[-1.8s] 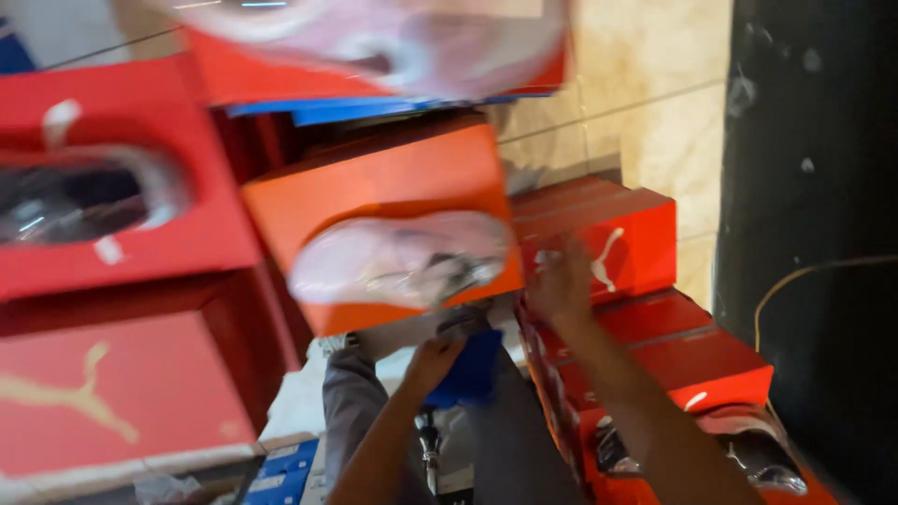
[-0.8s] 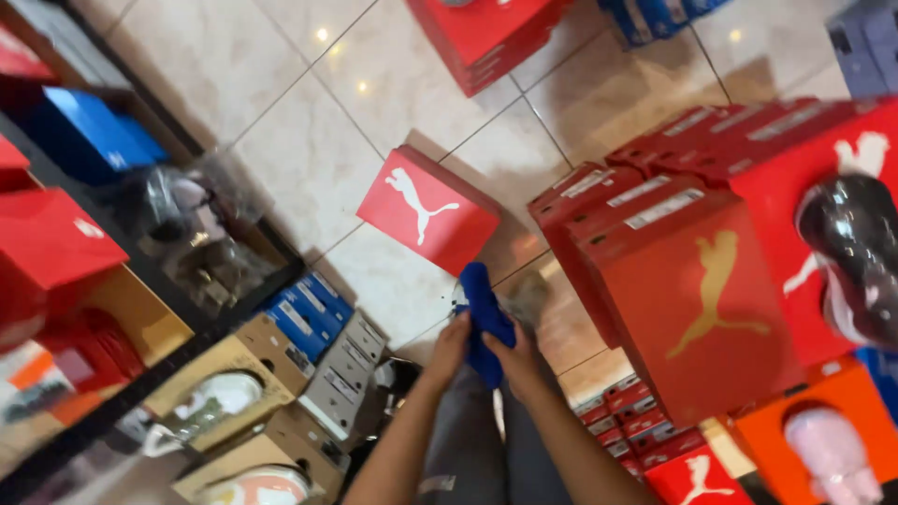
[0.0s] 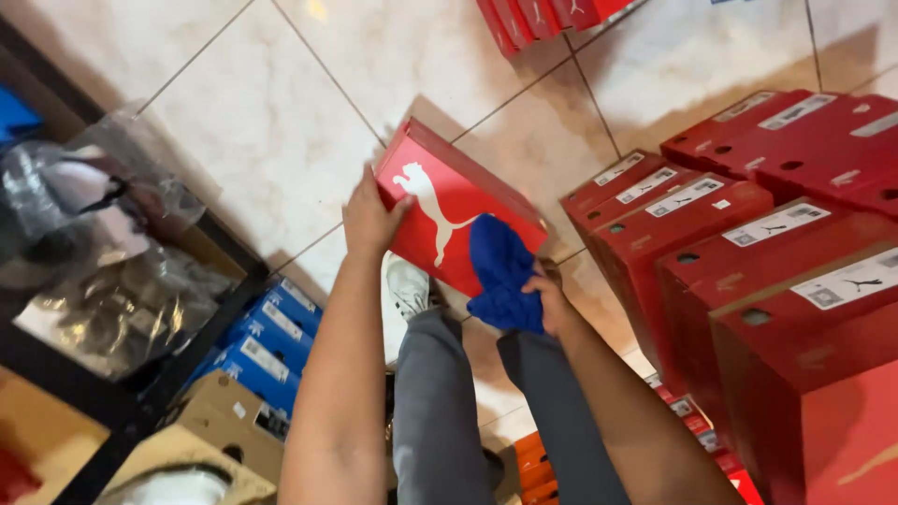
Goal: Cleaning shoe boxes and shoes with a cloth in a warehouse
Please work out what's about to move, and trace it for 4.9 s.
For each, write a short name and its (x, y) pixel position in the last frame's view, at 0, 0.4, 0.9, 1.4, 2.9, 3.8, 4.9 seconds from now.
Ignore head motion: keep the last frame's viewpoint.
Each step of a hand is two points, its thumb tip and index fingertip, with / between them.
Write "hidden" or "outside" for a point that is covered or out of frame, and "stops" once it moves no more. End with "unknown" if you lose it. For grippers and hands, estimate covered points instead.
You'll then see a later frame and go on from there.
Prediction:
blue cleaning cloth: (502, 276) (516, 320) outside outside hidden outside outside
red Puma shoe box: (452, 217) (454, 265) hidden hidden hidden hidden hidden
left hand: (411, 193)/(370, 165) (398, 239)/(357, 197) unknown
right hand: (521, 284)/(523, 255) (544, 334)/(545, 298) outside outside unknown

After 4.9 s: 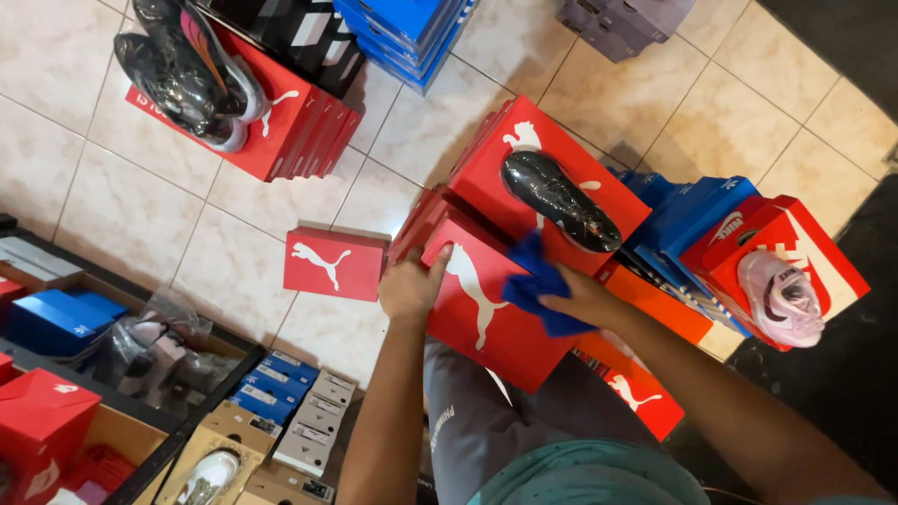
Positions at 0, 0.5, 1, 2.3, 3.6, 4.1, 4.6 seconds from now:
blue cleaning cloth: (540, 285) (499, 256) (490, 252) (513, 293) (567, 348) (474, 273) (472, 238)
red Puma shoe box: (494, 302) (501, 308) (505, 308) (544, 301) (536, 301) (531, 300) (525, 303)
left hand: (448, 251)/(422, 252) (446, 257)/(425, 254) (444, 253)/(420, 246) (476, 247)/(465, 224) (500, 249)/(474, 221) (502, 325)/(504, 288) (481, 246)/(466, 234)
right hand: (528, 306)/(531, 270) (498, 276)/(497, 244) (453, 296)/(463, 241) (480, 327)/(499, 282) (507, 359)/(535, 360) (540, 291)/(556, 267) (518, 300)/(574, 260)

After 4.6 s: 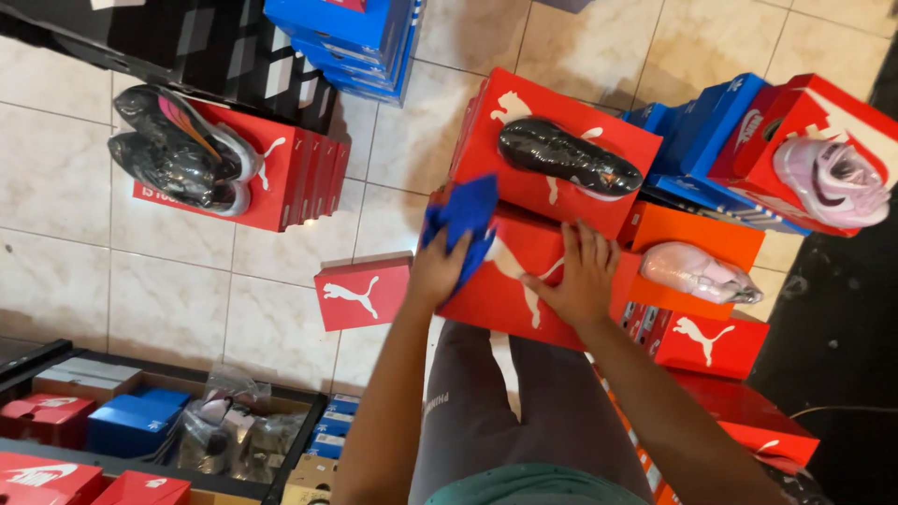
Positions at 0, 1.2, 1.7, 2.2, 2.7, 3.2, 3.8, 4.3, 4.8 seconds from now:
blue cleaning cloth: (460, 231) (410, 275) (566, 326) (524, 320) (497, 309) (453, 300) (609, 179) (619, 181) (639, 188)
red Puma shoe box: (530, 278) (505, 251) (500, 255) (506, 255) (506, 258) (512, 258) (560, 239) (554, 227) (530, 234)
left hand: (470, 236)/(455, 231) (426, 275)/(416, 275) (541, 327)/(539, 320) (519, 313)/(511, 318) (500, 312)/(510, 302) (467, 313)/(463, 305) (671, 208)/(638, 190) (662, 209)/(635, 178) (670, 226)/(660, 183)
right hand: (522, 277)/(565, 222) (502, 253)/(505, 208) (504, 249)/(509, 206) (507, 252)/(512, 208) (508, 252)/(513, 205) (525, 242)/(526, 188) (724, 190)/(639, 173) (707, 134)/(644, 120) (690, 124)/(642, 114)

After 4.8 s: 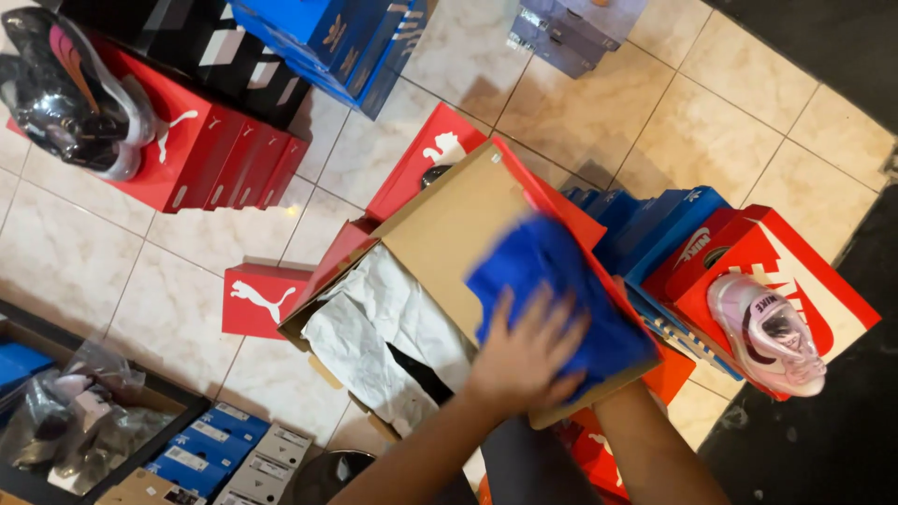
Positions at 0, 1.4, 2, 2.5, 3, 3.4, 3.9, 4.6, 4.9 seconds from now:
blue cleaning cloth: (557, 302) (528, 262) (540, 314) outside (380, 359) (329, 344) outside (602, 453) (606, 456)
red Puma shoe box: (449, 309) (447, 307) (442, 325) (492, 363) (477, 326) (431, 306) (617, 481) (631, 404) (630, 405)
left hand: (580, 356)/(580, 303) (553, 324)/(561, 280) (517, 354)/(539, 314) outside (386, 339)/(369, 274) (360, 296)/(347, 294) outside/(544, 488) (625, 414)/(603, 411) (626, 419)/(601, 417)
right hand: (644, 236)/(598, 211) (636, 261)/(599, 247) (668, 280)/(622, 264) (623, 431)/(567, 362) (540, 388)/(595, 364) (552, 372)/(580, 328) outside/(835, 501) (729, 425)/(739, 408) (727, 420)/(740, 408)

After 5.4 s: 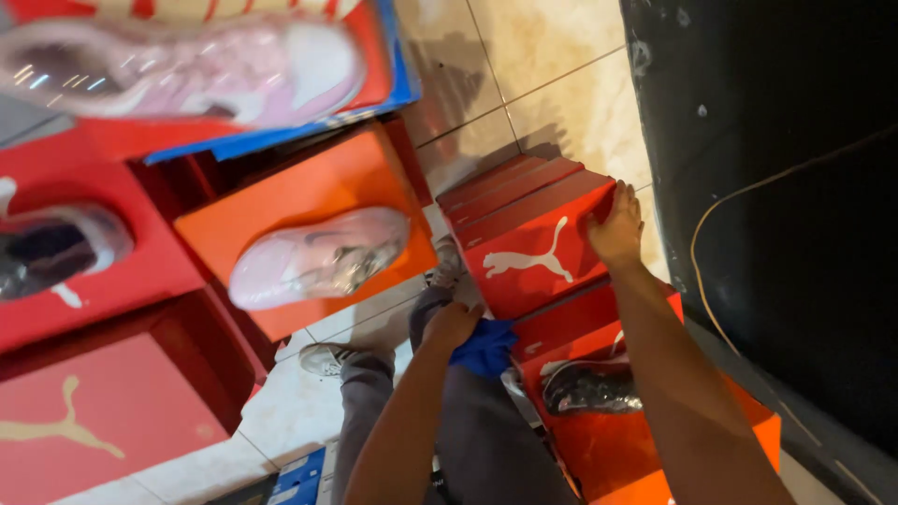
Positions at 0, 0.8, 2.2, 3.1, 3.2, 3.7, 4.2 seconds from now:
blue cleaning cloth: (484, 346) (248, 465) (269, 374) (244, 491) (269, 479) (324, 400) outside
red Puma shoe box: (540, 252) (663, 264) stops
red Puma shoe box: (149, 396) (149, 396) (148, 426) outside outside outside outside
left hand: (481, 300)/(468, 319) (237, 468)/(259, 452) (203, 409)/(195, 409) outside outside/(36, 485) (106, 452)/(103, 416) outside/(10, 358)
right hand: (590, 218)/(622, 183) outside/(249, 461) (263, 380)/(274, 346) outside/(247, 436) outside/(276, 431) (337, 413)/(344, 381) outside/(24, 477)

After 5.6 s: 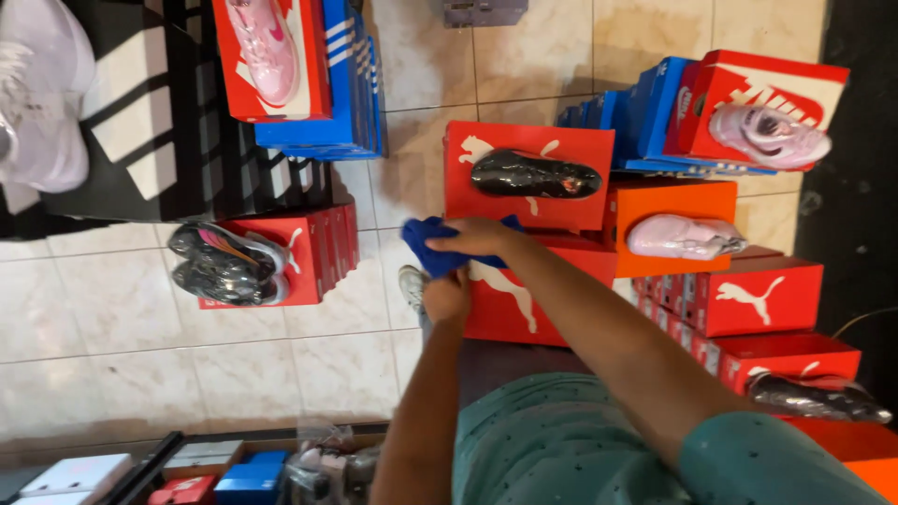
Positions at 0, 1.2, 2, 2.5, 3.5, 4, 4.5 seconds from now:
blue cleaning cloth: (449, 244) (489, 234) (478, 238) (562, 243) (506, 285) (606, 271) (620, 264)
red Puma shoe box: (533, 292) (525, 278) (527, 281) (529, 279) (570, 292) (585, 304) (585, 304)
left hand: (464, 269)/(452, 282) (453, 258)/(434, 248) (454, 262)/(434, 253) (454, 256)/(434, 247) (444, 252)/(452, 246) (444, 269)/(457, 264) (433, 275)/(444, 269)
right hand: (431, 247)/(441, 234) (509, 237)/(499, 233) (503, 251)/(487, 243) (576, 245)/(575, 241) (500, 319)/(498, 278) (569, 279)/(594, 249) (587, 274)/(618, 242)

